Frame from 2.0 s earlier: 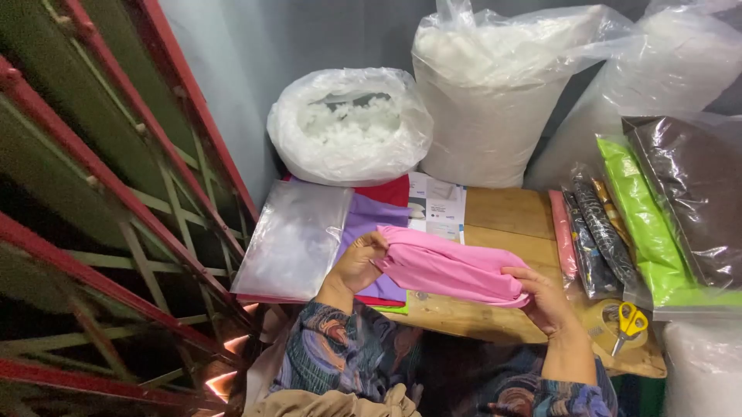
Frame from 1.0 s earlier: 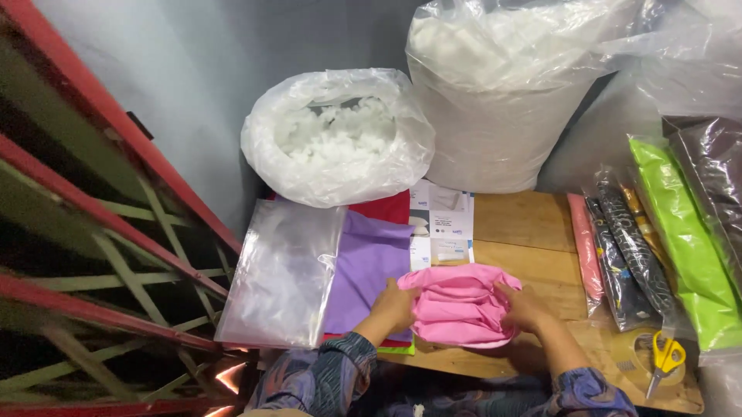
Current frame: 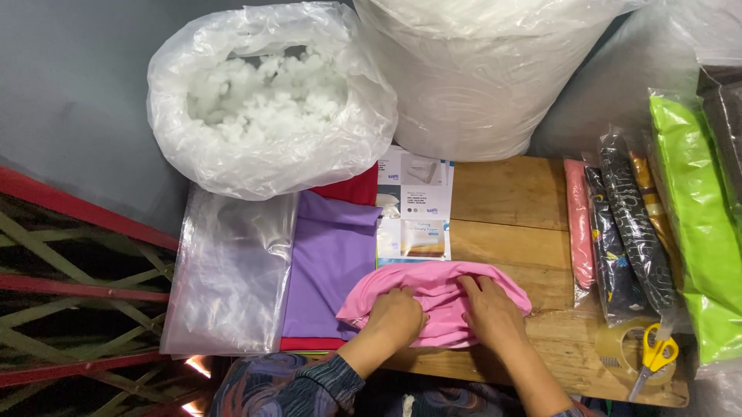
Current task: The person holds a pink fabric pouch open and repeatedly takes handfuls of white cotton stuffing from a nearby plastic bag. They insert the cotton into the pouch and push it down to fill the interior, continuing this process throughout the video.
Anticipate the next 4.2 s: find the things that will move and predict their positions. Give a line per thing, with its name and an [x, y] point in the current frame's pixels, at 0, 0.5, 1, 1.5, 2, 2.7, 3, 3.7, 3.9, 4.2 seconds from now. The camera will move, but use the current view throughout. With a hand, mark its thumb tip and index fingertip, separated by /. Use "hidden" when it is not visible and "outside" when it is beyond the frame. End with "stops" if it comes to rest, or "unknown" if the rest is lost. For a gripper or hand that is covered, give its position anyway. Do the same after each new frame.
left hand: [426, 317]/[411, 321] [387, 313]/[388, 305] [373, 310]/[378, 304] [372, 317]/[376, 308] [406, 303]/[400, 290] [404, 301]/[401, 302] [427, 312]/[429, 312] [438, 334]/[437, 330] [433, 324]/[432, 319] [433, 307]/[431, 304]
right hand: [471, 311]/[462, 279] [466, 324]/[462, 303] [410, 316]/[413, 312] [399, 324]/[394, 310] [456, 299]/[450, 294] [503, 330]/[507, 304] [510, 313]/[505, 308] [500, 342]/[493, 332] [496, 345]/[487, 335] [490, 341]/[472, 325]

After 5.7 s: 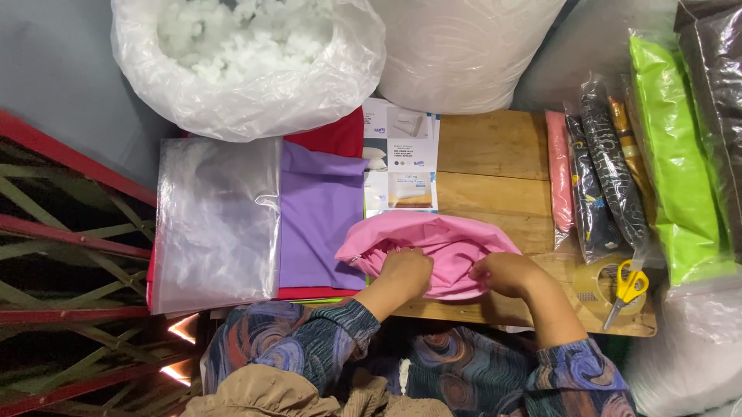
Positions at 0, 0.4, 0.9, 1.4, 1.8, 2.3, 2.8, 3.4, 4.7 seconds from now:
pink fabric pouch: [431, 253] [426, 261] [433, 254] [422, 253] [448, 251] [448, 270] [452, 265] [448, 266] [464, 241]
left hand: [426, 283]/[424, 269] [434, 287]/[439, 288] [433, 273]/[422, 267] [457, 277]/[448, 258] [440, 268]/[430, 262] [363, 271]/[368, 266] [393, 244]/[404, 240] [396, 268]/[418, 257] [401, 224]/[422, 231]
right hand: [483, 284]/[473, 283] [483, 281]/[469, 280] [499, 247]/[501, 237] [484, 252]/[482, 241] [526, 250]/[538, 214] [446, 291]/[440, 268] [405, 302]/[400, 284] [407, 280]/[411, 288] [450, 256]/[468, 260]

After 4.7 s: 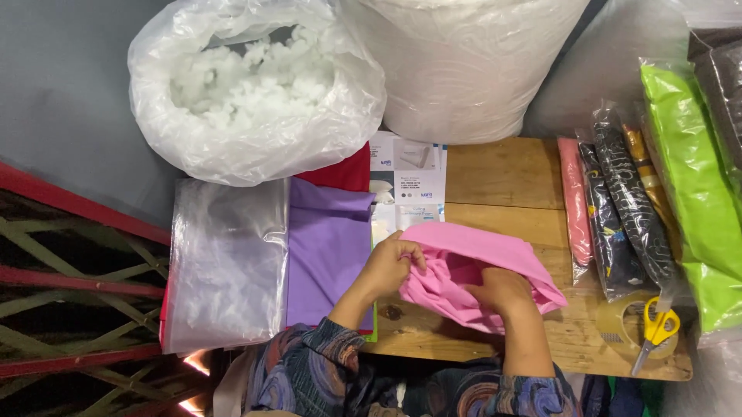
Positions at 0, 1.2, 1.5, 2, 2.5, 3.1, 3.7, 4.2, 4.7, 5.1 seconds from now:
pink fabric pouch: [475, 276] [463, 287] [456, 286] [449, 270] [457, 273] [454, 272] [450, 274] [457, 271] [454, 269] [466, 269]
left hand: [408, 260]/[431, 268] [377, 283]/[378, 280] [420, 273]/[416, 265] [405, 280]/[409, 259] [382, 275]/[378, 262] [372, 255]/[373, 236] [391, 283]/[387, 287] [417, 284]/[413, 262] [421, 290]/[416, 266] [405, 246]/[405, 231]
right hand: [462, 289]/[482, 292] [471, 304]/[480, 287] [469, 270]/[469, 244] [472, 274]/[471, 241] [510, 250]/[513, 251] [517, 251]/[529, 235] [489, 284]/[492, 286] [483, 270]/[485, 236] [459, 276]/[467, 253] [419, 279]/[419, 251]

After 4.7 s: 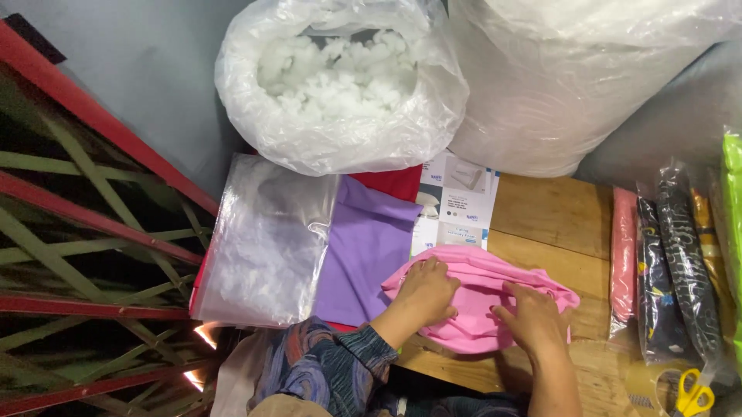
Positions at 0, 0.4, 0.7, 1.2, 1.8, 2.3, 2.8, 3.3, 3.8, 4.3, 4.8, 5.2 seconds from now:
pink fabric pouch: [479, 297] [498, 297] [467, 299] stops
tuft of white cotton: hidden hidden hidden hidden hidden hidden [337, 81] [398, 163] [503, 273] [505, 266] [469, 288] [471, 283]
left hand: [456, 312]/[453, 287] [454, 266]/[456, 251] [426, 198]/[424, 185] [310, 69]/[264, 48] [332, 110]/[333, 111] [303, 116]/[307, 101] [322, 91]/[329, 94] [388, 156]/[383, 143] [498, 286]/[508, 263] [479, 278]/[486, 255] [459, 303]/[472, 264] [458, 297]/[464, 248]
right hand: [496, 305]/[506, 284] [461, 300]/[464, 273] [421, 258]/[423, 238] [332, 102]/[323, 79] [353, 96]/[347, 84] [364, 95]/[361, 91] [354, 96]/[355, 76] [416, 179]/[413, 161] [507, 291]/[508, 263] [541, 270]/[549, 255] [499, 274]/[494, 264] [499, 290]/[496, 275]

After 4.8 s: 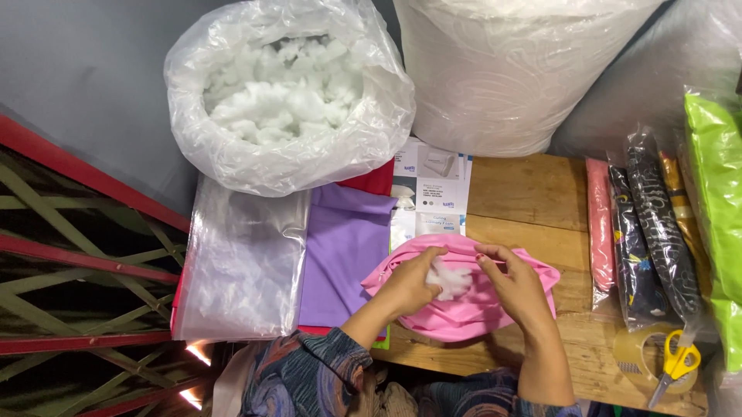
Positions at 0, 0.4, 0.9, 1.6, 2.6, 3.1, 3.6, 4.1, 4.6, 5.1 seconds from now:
tuft of white cotton: hidden hidden hidden hidden hidden [275, 73] [291, 44] [356, 86] [418, 266] [447, 268]
left hand: [441, 295]/[451, 255] [438, 290]/[440, 239] [439, 276]/[453, 249] [431, 284]/[433, 280] [269, 124]/[258, 97] [259, 79]/[255, 63] [231, 77]/[238, 72] [276, 121]/[286, 104] [433, 250]/[440, 238] [449, 274]/[449, 226]
right hand: [478, 261]/[473, 251] [481, 277]/[477, 263] [456, 283]/[452, 255] [476, 272]/[473, 272] [292, 123]/[286, 88] [286, 75]/[287, 67] [304, 53]/[314, 45] [378, 99]/[386, 90] [435, 285]/[427, 268] [458, 266]/[460, 253]

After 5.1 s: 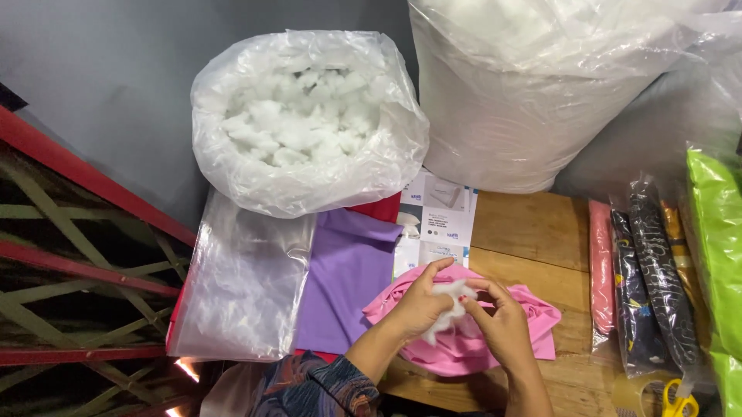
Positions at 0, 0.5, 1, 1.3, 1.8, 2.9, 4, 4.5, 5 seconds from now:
tuft of white cotton: [450, 301] [464, 297] [466, 295] [464, 306] [473, 293] [460, 296] [449, 265] [392, 244] [433, 272]
left hand: [452, 308]/[453, 259] [440, 305]/[459, 279] [445, 301]/[460, 278] [458, 312]/[473, 290] [452, 293]/[459, 279] [459, 314]/[460, 289] [433, 256]/[433, 254] [396, 232]/[399, 229] [439, 271]/[444, 264]
right hand: [461, 300]/[463, 286] [501, 297]/[501, 289] [508, 298]/[508, 289] [465, 330]/[466, 289] [503, 303]/[497, 293] [461, 317]/[458, 305] [512, 288]/[512, 284] [520, 288]/[521, 274] [482, 319]/[478, 297]

